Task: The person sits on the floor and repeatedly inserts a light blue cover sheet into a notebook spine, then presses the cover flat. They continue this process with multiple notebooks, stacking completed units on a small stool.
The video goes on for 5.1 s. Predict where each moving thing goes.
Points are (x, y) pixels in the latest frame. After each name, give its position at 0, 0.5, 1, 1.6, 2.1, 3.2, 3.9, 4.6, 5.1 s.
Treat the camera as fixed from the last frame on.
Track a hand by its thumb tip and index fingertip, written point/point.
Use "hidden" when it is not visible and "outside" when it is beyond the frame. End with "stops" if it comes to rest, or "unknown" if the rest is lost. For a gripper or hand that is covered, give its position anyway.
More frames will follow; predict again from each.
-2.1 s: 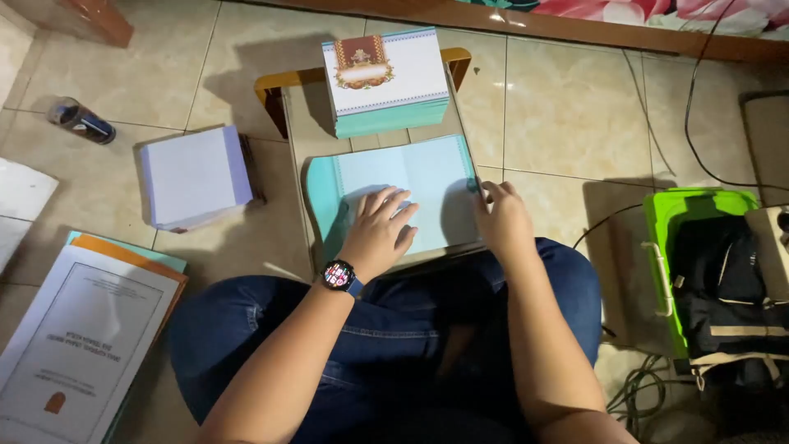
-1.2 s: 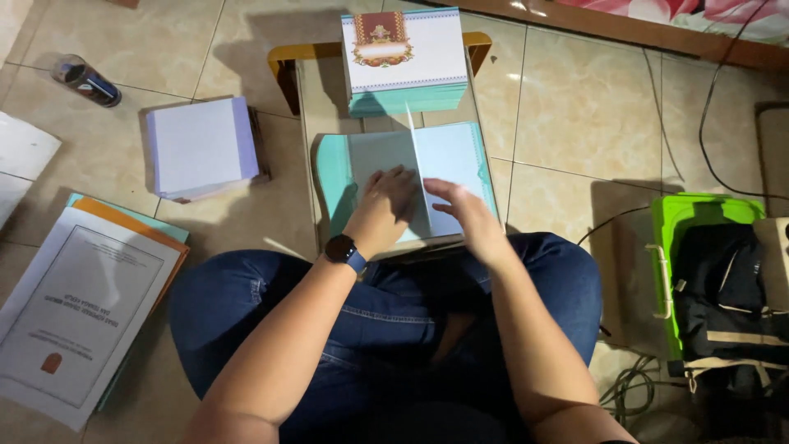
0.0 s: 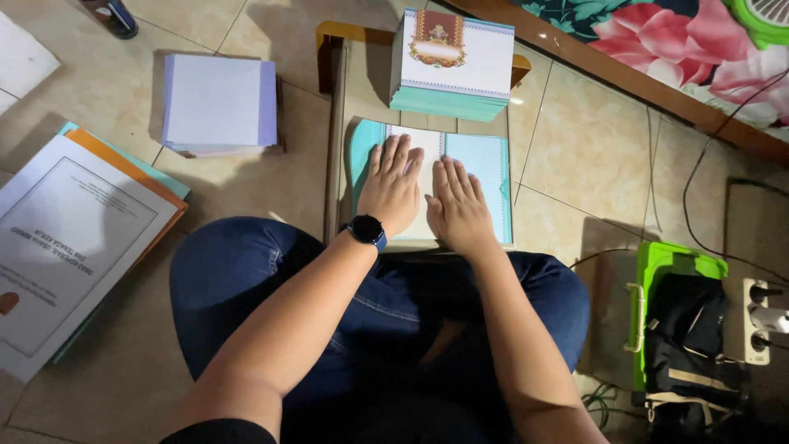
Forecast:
teal and white folding invitation card: (412, 185) (405, 183) (407, 185) (417, 180) (454, 133) (410, 195) (410, 183) stops
left hand: (413, 180)/(419, 150) (413, 180)/(419, 150) (411, 180)/(417, 150) (403, 177)/(419, 132) (420, 156)/(418, 150) (427, 176)/(425, 138) (421, 183)/(418, 151) stops
right hand: (427, 198)/(439, 163) (425, 166)/(438, 134) (430, 231)/(438, 196) (437, 216)/(442, 199) (486, 201)/(511, 179) (429, 221)/(437, 198) (434, 164)/(422, 130) (432, 186)/(425, 150) (443, 221)/(443, 179)

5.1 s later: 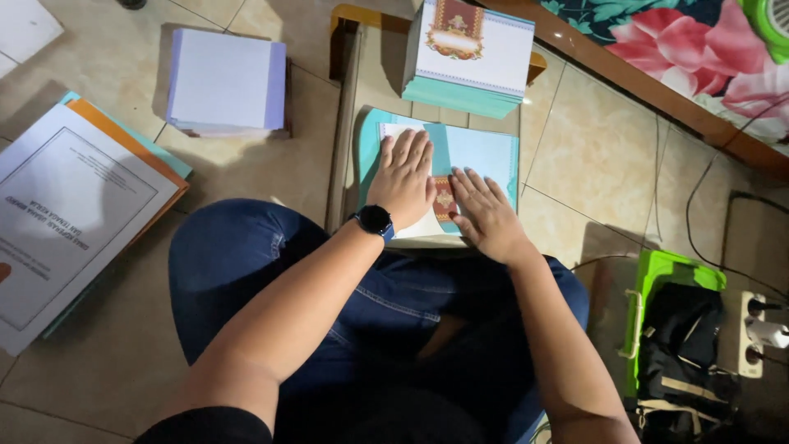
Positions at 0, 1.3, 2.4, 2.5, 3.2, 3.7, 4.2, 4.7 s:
teal and white folding invitation card: (417, 183) (431, 188) (424, 190) (424, 191) (454, 188) (511, 99) (484, 52) (481, 53)
left hand: (430, 179)/(428, 143) (434, 185)/(449, 183) (440, 185)/(441, 154) (445, 214)/(445, 164) (451, 207)/(461, 196) (466, 83)/(453, 56) (454, 96)/(444, 44) (451, 94)/(439, 51)
right hand: (450, 220)/(452, 176) (473, 217)/(459, 204) (454, 228)/(454, 189) (458, 239)/(456, 202) (503, 215)/(495, 192) (545, 145)/(559, 117) (530, 84)/(547, 58) (512, 113)/(521, 75)

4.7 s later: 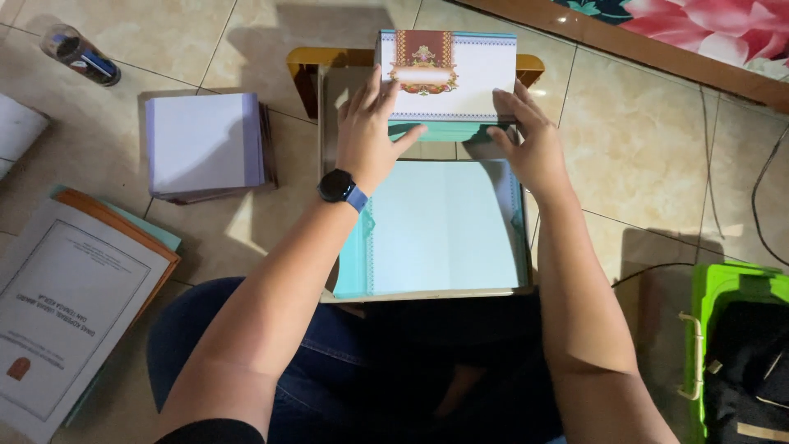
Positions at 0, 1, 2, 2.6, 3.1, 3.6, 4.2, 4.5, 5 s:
teal and white folding invitation card: (438, 226) (438, 226) (442, 224) (405, 223) stops
left hand: (423, 125)/(401, 81) (415, 141)/(404, 107) (449, 264)/(441, 233) (415, 203)/(407, 172) (408, 212)/(409, 182) (400, 209)/(404, 178) (394, 211)/(404, 180) (393, 209)/(402, 180) (392, 213)/(412, 178)
right hand: (495, 138)/(499, 94) (526, 162)/(531, 141) (495, 258)/(506, 232) (436, 272)/(430, 253) (437, 199)/(427, 166) (447, 280)/(429, 242) (456, 231)/(455, 229) (445, 240)/(439, 238) (456, 255)/(440, 246)

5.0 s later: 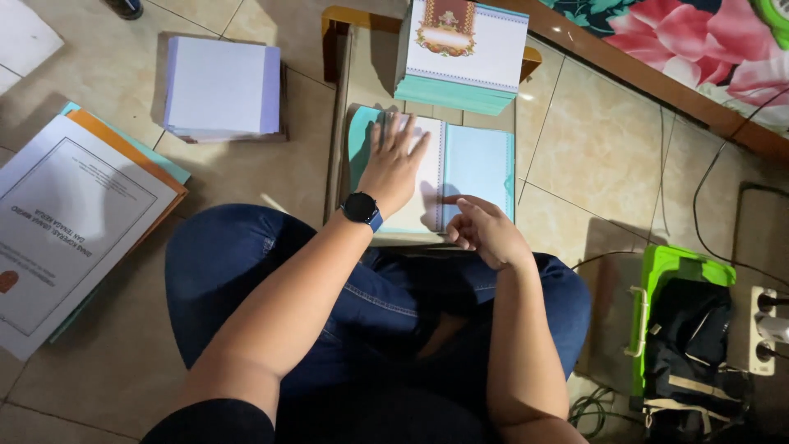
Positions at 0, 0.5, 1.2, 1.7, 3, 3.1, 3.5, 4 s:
teal and white folding invitation card: (413, 175) (408, 173) (425, 214) (432, 163) (406, 175) stops
left hand: (405, 164)/(427, 134) (427, 176)/(437, 175) (431, 186)/(438, 167) (396, 154)/(390, 108) (418, 167)/(417, 135) stops
right hand: (463, 200)/(447, 197) (486, 191)/(467, 188) (488, 183)/(490, 190) (459, 198)/(475, 174) (435, 165)/(424, 129) (434, 180)/(427, 140) (437, 217)/(427, 178) (435, 201)/(430, 162)

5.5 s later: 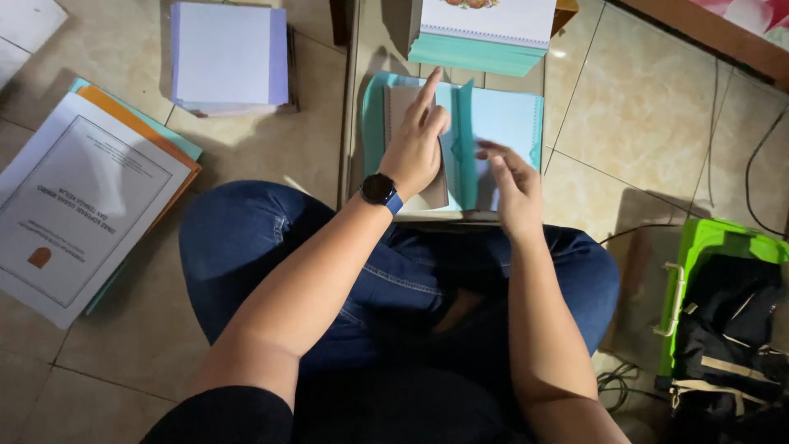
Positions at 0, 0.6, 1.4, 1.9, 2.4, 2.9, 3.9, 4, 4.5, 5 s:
teal and white folding invitation card: (429, 146) (416, 142) (420, 142) (420, 146) (427, 146) (427, 148) (490, 118) (487, 111) outside outside
left hand: (437, 125)/(437, 133) (435, 132)/(434, 97) (435, 130)/(432, 91) (429, 127)/(432, 92) (428, 130)/(430, 92) (438, 149)/(436, 107) (422, 115)/(436, 126) (418, 114)/(430, 94) (450, 23)/outside (445, 37)/outside
right hand: (495, 159)/(479, 146) (446, 148)/(440, 110) (445, 138)/(445, 98) (453, 188)/(456, 145) (452, 141)/(453, 100) (449, 203)/(463, 141) (507, 155)/(509, 139) (506, 152)/(505, 150) (549, 22)/(553, 26) (512, 59)/(556, 5)

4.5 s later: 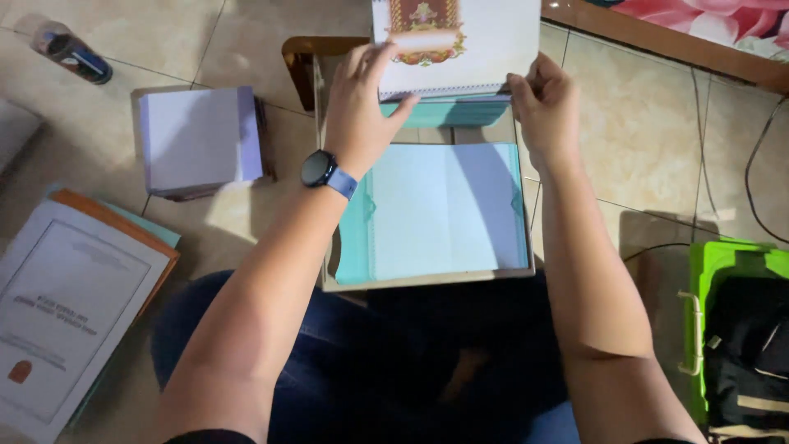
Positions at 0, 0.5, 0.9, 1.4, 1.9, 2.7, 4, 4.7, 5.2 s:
teal and white folding invitation card: (436, 212) (436, 212) (436, 212) (436, 212) (432, 194) (432, 195) (411, 191) stops
left hand: (412, 94)/(397, 44) (411, 102)/(395, 62) (411, 102)/(394, 65) (418, 142)/(419, 114) (452, 248)/(451, 210) (449, 243)/(447, 207) (418, 202)/(425, 176) (410, 194)/(408, 157) (404, 195)/(407, 160)
right hand: (514, 81)/(519, 86) (483, 115)/(520, 63) (493, 107)/(512, 78) (547, 137)/(554, 117) (500, 228)/(528, 207) (503, 232)/(527, 207) (441, 229)/(432, 193) (436, 218)/(430, 178) (425, 224)/(427, 182)

